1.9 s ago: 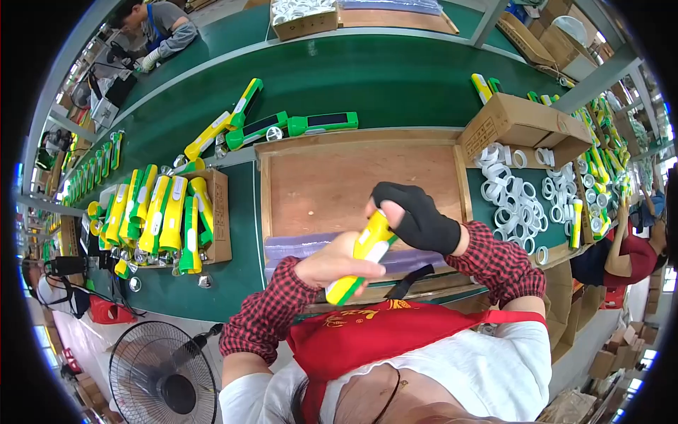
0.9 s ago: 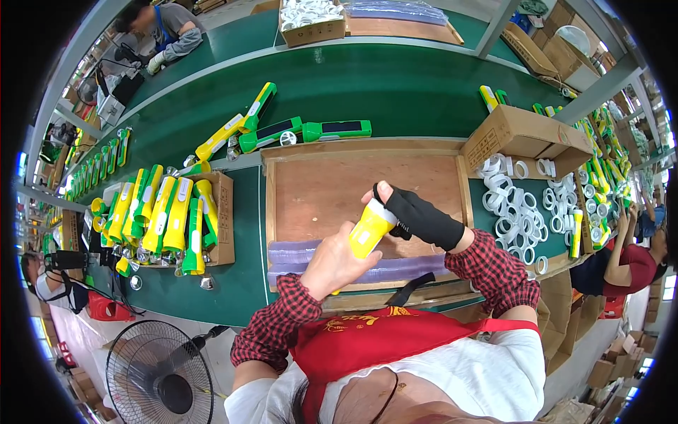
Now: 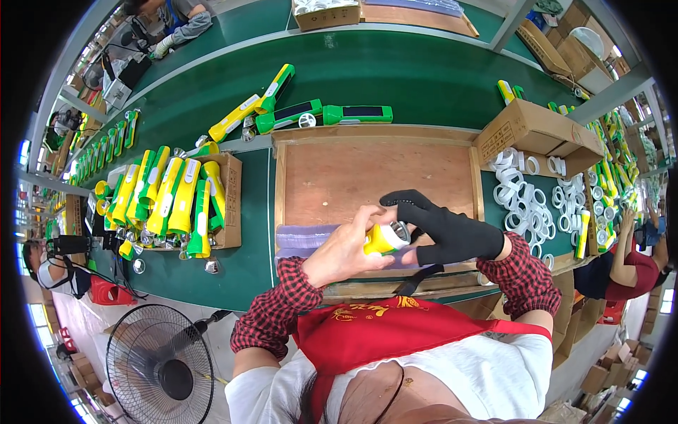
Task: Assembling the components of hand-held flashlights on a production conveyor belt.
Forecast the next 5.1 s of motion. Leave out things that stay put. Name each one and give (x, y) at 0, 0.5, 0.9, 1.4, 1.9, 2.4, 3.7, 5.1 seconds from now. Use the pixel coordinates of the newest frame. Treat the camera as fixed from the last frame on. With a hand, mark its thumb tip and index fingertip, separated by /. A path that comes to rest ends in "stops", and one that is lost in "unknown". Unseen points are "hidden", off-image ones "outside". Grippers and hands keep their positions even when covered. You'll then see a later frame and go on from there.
yellow and green flashlight: (379, 242) (374, 237) (371, 244) (375, 263) (377, 267) (382, 272) (385, 217) (363, 230)
white plastic ring: (397, 234) (410, 213) (419, 212) (412, 208) (392, 234) (395, 244) hidden (397, 207)
left hand: (389, 262)/(383, 211) (393, 251)/(380, 206) (383, 249)/(380, 220) (377, 238)/(384, 225) (392, 246)/(395, 225) (367, 214)/(408, 234) (384, 238)/(371, 220) (370, 258)/(367, 224)
right hand: (404, 257)/(384, 219) (416, 230)/(408, 200) (416, 218)/(417, 211) (419, 226)/(420, 207) (401, 248)/(396, 239) (385, 265)/(390, 235) (413, 176)/(399, 182) (395, 198)/(385, 195)

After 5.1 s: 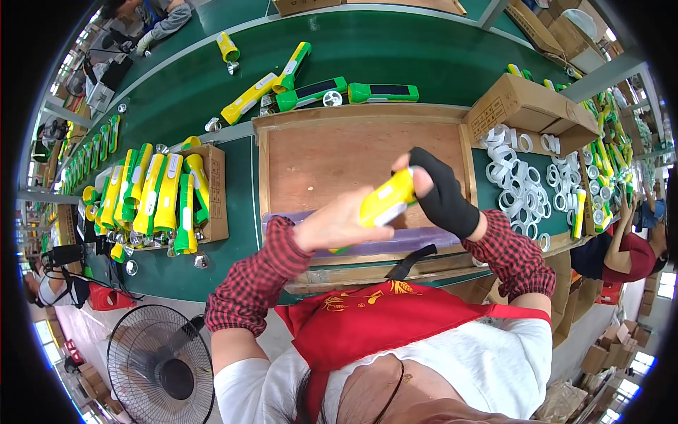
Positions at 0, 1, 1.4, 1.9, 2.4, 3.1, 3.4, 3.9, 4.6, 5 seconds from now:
yellow and green flashlight: (379, 207) (376, 193) (366, 206) (365, 236) (361, 183) (329, 212) (312, 189) (300, 162) (295, 221) (321, 255)
white plastic ring: (414, 182) (406, 171) (398, 182) (394, 168) (390, 156) (367, 187) (343, 175) (382, 145) (355, 168) (352, 201)
left hand: (386, 235)/(381, 201) (378, 214)/(356, 190) (372, 228)/(347, 207) (385, 250)/(381, 257) (364, 202)/(339, 184) (338, 242)/(338, 208) (302, 208)/(310, 173) (299, 173)/(302, 146) (294, 182)/(305, 174) (334, 222)/(335, 210)
right hand: (413, 172)/(400, 171) (413, 133)/(384, 163) (391, 146)/(373, 176) (394, 166)/(384, 182) (394, 130)/(379, 164) (374, 200)/(355, 173) (349, 195)/(334, 159) (388, 136)/(390, 132) (351, 167)/(347, 151) (349, 208)/(350, 188)

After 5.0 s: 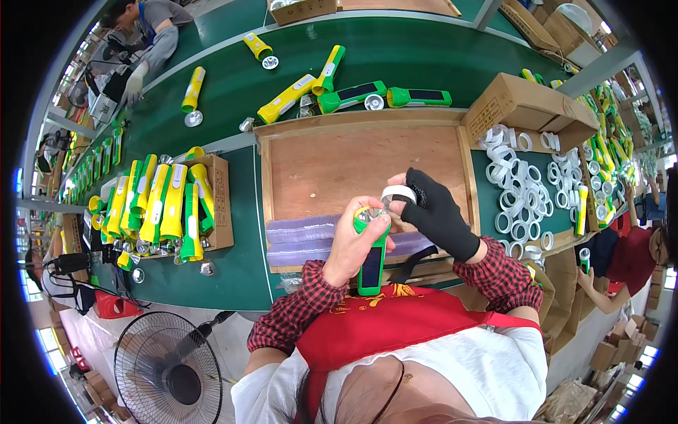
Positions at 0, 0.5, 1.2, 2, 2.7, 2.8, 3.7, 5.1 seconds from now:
yellow and green flashlight: (371, 249) (377, 234) (364, 246) (355, 265) (356, 241) (355, 219) (352, 203) (358, 65)
white plastic ring: (398, 197) (408, 209) (414, 189) (370, 239) (388, 200) (387, 193) (390, 177) (407, 62)
left hand: (385, 216)/(381, 207) (401, 239)/(384, 213) (384, 235)/(376, 212) (376, 249)/(390, 232) (388, 255)/(385, 241) (379, 236)/(366, 212) (375, 220)/(363, 203) (344, 108)/(331, 83)
right hand: (396, 203)/(395, 185) (396, 218)/(396, 197) (424, 195)/(414, 173) (379, 251)/(371, 238) (381, 219)/(384, 186) (378, 211)/(388, 177) (375, 189)/(380, 161) (397, 61)/(410, 55)

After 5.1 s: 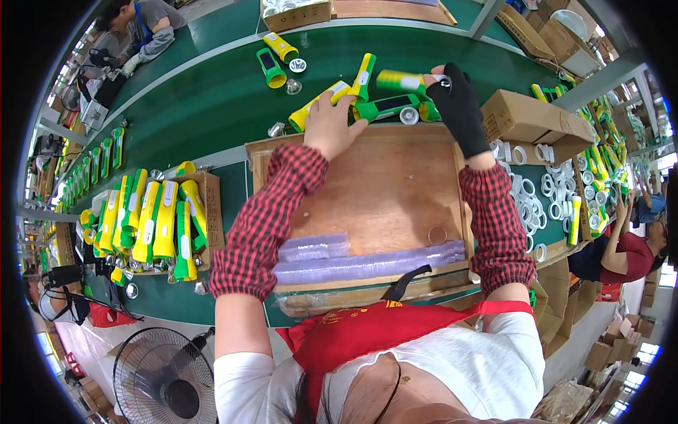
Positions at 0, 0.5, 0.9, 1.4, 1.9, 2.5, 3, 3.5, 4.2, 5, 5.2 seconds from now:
yellow and green flashlight: (408, 82) (442, 63) (459, 90) stops
white plastic ring: (440, 82) (445, 91) (450, 101) (458, 118) stops
yellow and green flashlight: (432, 110) (432, 110) (438, 109) (357, 128) (298, 245) (337, 318) (317, 310) (314, 302) (272, 261) (361, 287) (363, 286)
pair of yellow and green flashlights: (375, 93) (380, 83) (354, 69) (237, 181) (235, 189) stops
short stack of clear lenses: (337, 245) (337, 245) (337, 245) (337, 245) (337, 245) (337, 245) (337, 245) (331, 242) (338, 241) (377, 216) (379, 217)
left hand: (366, 125)/(352, 97) (388, 118)/(370, 98) (373, 85)/(345, 95) (254, 191)/(228, 188) (326, 241)/(303, 203) (343, 260)/(351, 253) (298, 275)/(307, 263) (291, 266)/(301, 259) (294, 261)/(277, 243) (369, 244)/(374, 239) (371, 245)/(378, 239)
right hand: (426, 80)/(437, 74) (444, 92)/(444, 84) (450, 115)/(444, 103) (363, 134)/(372, 95) (328, 198)/(321, 181) (352, 277)/(331, 257) (354, 246)/(328, 247) (357, 245)/(330, 241) (361, 246)/(328, 239) (386, 214)/(391, 202) (391, 204)/(391, 204)

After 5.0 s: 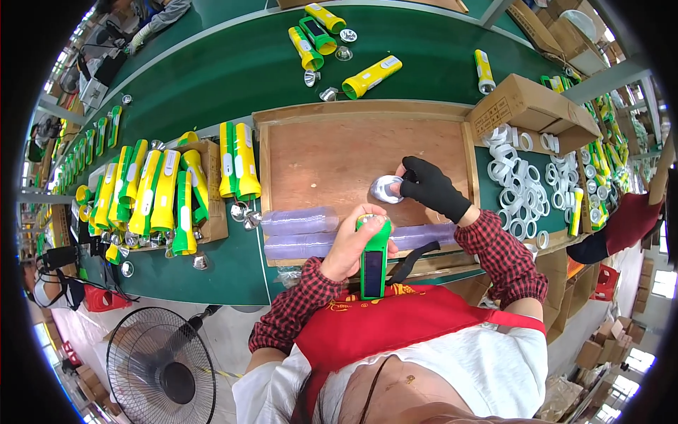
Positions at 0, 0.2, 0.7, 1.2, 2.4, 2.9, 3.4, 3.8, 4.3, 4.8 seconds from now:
yellow and green flashlight: (373, 258) (374, 258) (373, 257) (374, 257) (378, 261) (379, 262) (386, 268) (378, 267) (381, 271) (380, 274)
clear round lens: hidden hidden (397, 183) (407, 191) (416, 228) (422, 230) (396, 244) (376, 240) (377, 243) (382, 249)
white plastic ring: hidden hidden hidden hidden (486, 252) (486, 252) (486, 252) (486, 252) (484, 251) (402, 239)
left hand: (378, 217)/(382, 213) (380, 218)/(386, 213) (377, 216)/(385, 213) (378, 216)/(386, 213) (383, 227)/(388, 219) (385, 235)/(387, 223) (404, 259)/(407, 233) (385, 241)/(389, 235) (387, 244)/(391, 240) (397, 258)/(401, 244)
right hand: (394, 189)/(399, 177) (399, 179)/(399, 180) (405, 170)/(404, 177) (420, 177)/(415, 191) (427, 228)/(430, 222) (429, 233)/(430, 224) (414, 261)/(398, 240) (502, 233)/(505, 229) (489, 251)/(492, 240) (405, 253)/(395, 234)

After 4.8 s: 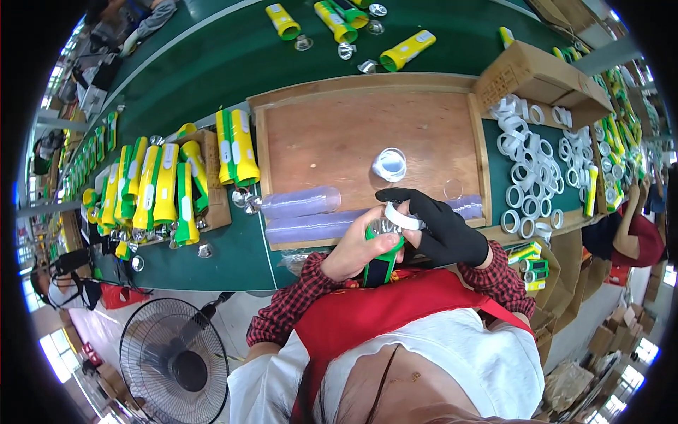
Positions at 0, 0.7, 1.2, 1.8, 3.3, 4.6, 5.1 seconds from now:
yellow and green flashlight: (381, 254) (385, 252) (392, 185) (385, 147) (479, 45) stops
yellow and green flashlight: (408, 51) (408, 51) (408, 51) (408, 51) (376, 229) (376, 243) (381, 249)
white plastic ring: (403, 217) (392, 230) (417, 156) hidden (479, 60) stops
left hand: (398, 238)/(403, 222) (366, 197)/(412, 210) (391, 208)/(382, 182) (384, 170)/(372, 152) (380, 181)/(391, 171) (378, 198)/(393, 199) (394, 215)/(398, 212)
right hand: (407, 232)/(396, 212) (384, 247)/(389, 222) (403, 180)/(414, 134) (417, 105)/(402, 115) (404, 201)/(399, 188) (396, 219)/(385, 201) (510, 199)/(516, 193)

